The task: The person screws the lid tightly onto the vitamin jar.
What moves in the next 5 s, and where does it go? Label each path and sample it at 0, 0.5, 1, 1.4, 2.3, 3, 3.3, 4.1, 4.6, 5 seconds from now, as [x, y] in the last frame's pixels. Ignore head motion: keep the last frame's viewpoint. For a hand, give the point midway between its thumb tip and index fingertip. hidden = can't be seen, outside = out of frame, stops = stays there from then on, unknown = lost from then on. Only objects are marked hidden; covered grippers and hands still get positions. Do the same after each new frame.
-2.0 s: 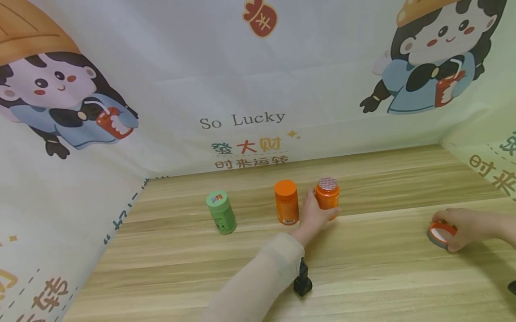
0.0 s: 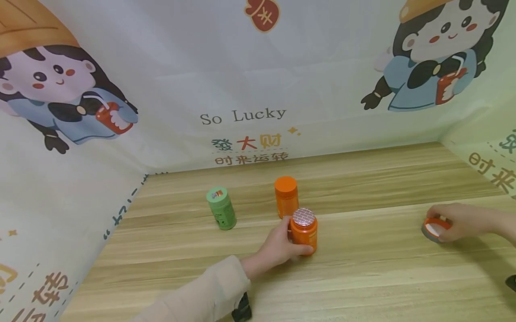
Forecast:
gray lid with orange and white interior: [435, 229] [421, 219] [360, 205] [332, 213] [322, 205] [308, 213] stops
right hand: [414, 226] [399, 216] [342, 203] [317, 210] [306, 201] [293, 211] [292, 214] [291, 214] [295, 211] [299, 213]

